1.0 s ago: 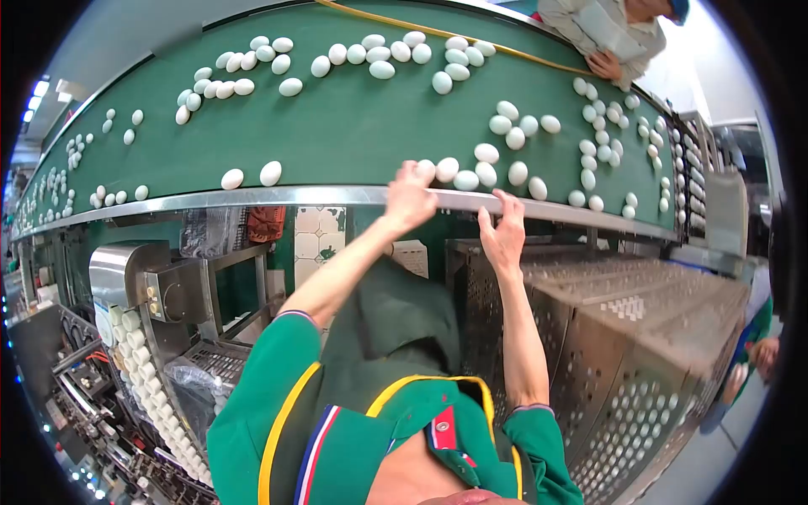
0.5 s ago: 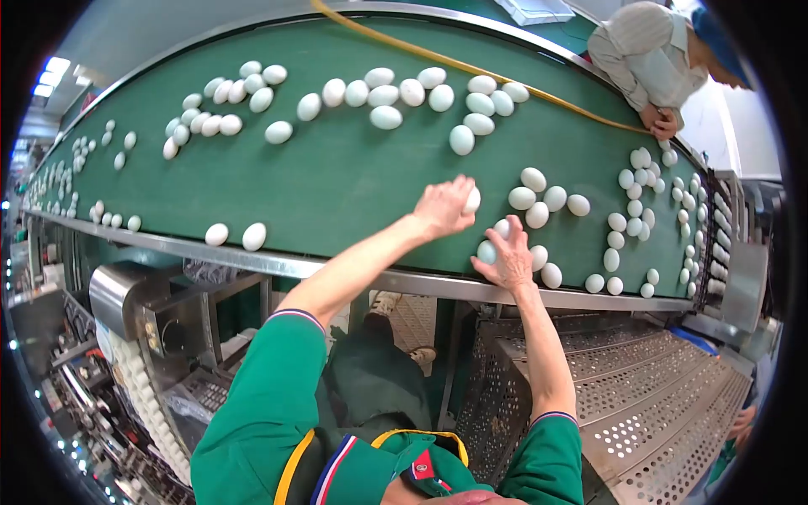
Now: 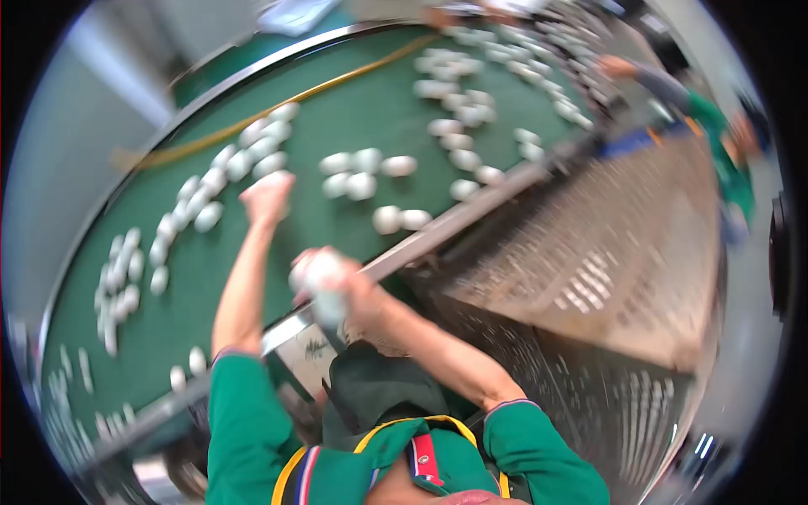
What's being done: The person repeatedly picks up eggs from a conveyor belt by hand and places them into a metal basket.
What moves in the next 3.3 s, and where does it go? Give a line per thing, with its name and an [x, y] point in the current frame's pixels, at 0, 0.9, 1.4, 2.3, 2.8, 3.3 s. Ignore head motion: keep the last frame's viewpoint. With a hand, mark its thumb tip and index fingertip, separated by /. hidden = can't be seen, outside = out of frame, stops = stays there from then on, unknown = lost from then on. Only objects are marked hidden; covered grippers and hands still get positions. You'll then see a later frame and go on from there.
handful of pale eggs: [274, 193] [684, 315] [677, 306] [676, 309] hidden hidden
handful of pale blue and white eggs: [322, 280] [696, 381] [682, 364] hidden hidden hidden
left hand: [287, 192]/[282, 183] [693, 330]/[684, 302] [706, 310]/[677, 285] [695, 317]/[681, 277] [692, 316]/[694, 284] [174, 263]/[153, 238]
right hand: [327, 282]/[304, 268] [673, 392]/[685, 368] [647, 389]/[666, 363] [699, 305]/[701, 270] [676, 297]/[685, 274] [708, 332]/[709, 307]

